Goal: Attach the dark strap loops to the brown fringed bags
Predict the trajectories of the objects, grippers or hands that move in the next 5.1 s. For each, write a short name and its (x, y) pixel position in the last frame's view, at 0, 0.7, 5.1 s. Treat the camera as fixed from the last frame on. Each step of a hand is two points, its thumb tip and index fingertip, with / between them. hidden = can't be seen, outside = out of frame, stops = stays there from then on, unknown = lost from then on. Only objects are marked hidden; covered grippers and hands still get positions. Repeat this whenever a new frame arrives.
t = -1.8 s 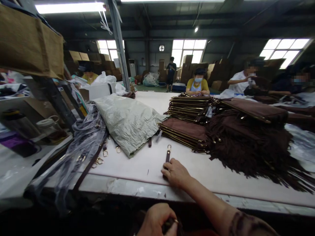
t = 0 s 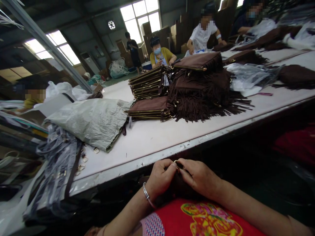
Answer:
brown fringed bag: (175, 188) (179, 187) (197, 62)
left hand: (176, 164)/(177, 174) (180, 165)/(182, 173) (162, 111)/(163, 107)
right hand: (182, 170)/(177, 167) (187, 171)/(180, 160) (202, 137)/(199, 132)

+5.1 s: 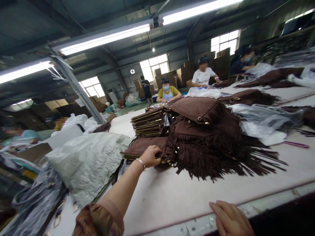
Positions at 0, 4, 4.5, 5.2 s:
brown fringed bag: (147, 147) hidden hidden outside
dark strap loop with clasp: hidden (185, 202) (202, 192) (217, 205)
right hand: (218, 216)/(212, 205) (198, 210)/(197, 204) (174, 188)/(176, 185) (194, 210)/(187, 204)

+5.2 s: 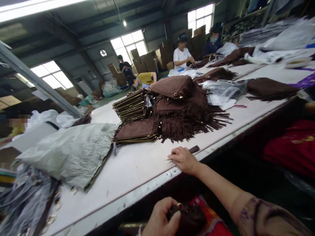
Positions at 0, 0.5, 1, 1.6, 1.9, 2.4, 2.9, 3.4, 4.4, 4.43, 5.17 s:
brown fringed bag: (190, 218) (183, 228) outside outside outside outside outside outside outside outside (172, 202)
dark strap loop with clasp: (188, 153) (185, 155) (173, 203) (164, 219) (163, 220) (170, 217) (168, 214) (170, 216) (168, 218) (168, 219) (189, 185)
left hand: (179, 214)/(179, 215) (175, 222)/(177, 222) (160, 222)/(163, 219) (154, 226)/(158, 225) (154, 229)/(159, 229) (155, 224)/(159, 222) (161, 225)/(164, 226) (161, 220)/(164, 225) (159, 216)/(166, 219) (158, 216)/(165, 219) unknown
right hand: (173, 160)/(169, 159) (170, 161)/(171, 163) (171, 199)/(176, 210) (165, 226)/(158, 215) (165, 228)/(159, 221) (171, 222)/(167, 216) (167, 217)/(166, 216) (167, 218)/(168, 217) (166, 220)/(167, 221) (166, 221)/(167, 222) (189, 173)/(188, 179)

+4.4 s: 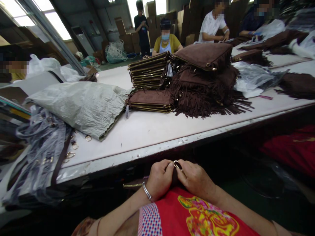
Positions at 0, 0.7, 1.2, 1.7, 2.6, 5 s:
brown fringed bag: (175, 179) (185, 156) (196, 80) (205, 54) (204, 57) (204, 57)
dark strap loop with clasp: (180, 168) (206, 147) hidden hidden hidden hidden
right hand: (179, 168)/(178, 170) (209, 138)/(204, 144) unknown

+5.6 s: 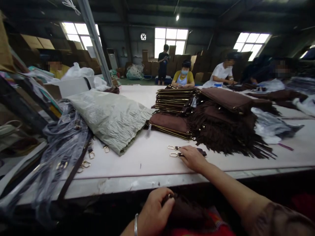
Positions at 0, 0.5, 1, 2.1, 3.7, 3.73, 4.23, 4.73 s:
brown fringed bag: (185, 211) (200, 220) (210, 228) (196, 224) (196, 222) (195, 219) (198, 154) (228, 96)
dark strap loop with clasp: (186, 155) (213, 180) (229, 212) (206, 213) (225, 222) (226, 220) hidden hidden
left hand: (172, 200)/(175, 202) (197, 218)/(200, 208) (218, 216)/(218, 223) (205, 213)/(206, 216) (195, 225)/(194, 220) (191, 223)/(191, 220) (220, 146)/(217, 145) (226, 108)/(226, 107)
right hand: (182, 157)/(180, 152) (208, 171)/(204, 176) (229, 208)/(220, 211) (206, 215)/(201, 212) (224, 226)/(221, 235) (226, 226)/(222, 234) (235, 166)/(223, 163) (230, 162)/(225, 159)

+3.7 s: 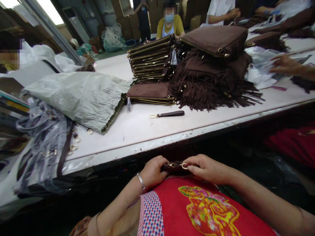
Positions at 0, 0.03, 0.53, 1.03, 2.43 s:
brown fringed bag: (175, 170) (173, 168) (175, 117) (211, 35) (211, 35)
brown fringed bag: (149, 90) (149, 90) (149, 90) (149, 90) (151, 161)
dark strap loop with clasp: (169, 114) (169, 114) (169, 114) (169, 114) (157, 143)
left hand: (169, 172)/(169, 169) (166, 172)/(167, 170) (170, 99)/(170, 100) (202, 52)/(202, 51) (141, 140)/(144, 146)
right hand: (188, 170)/(185, 176) (188, 169)/(186, 175) (208, 120)/(201, 119) (207, 117)/(203, 116) (148, 146)/(143, 140)

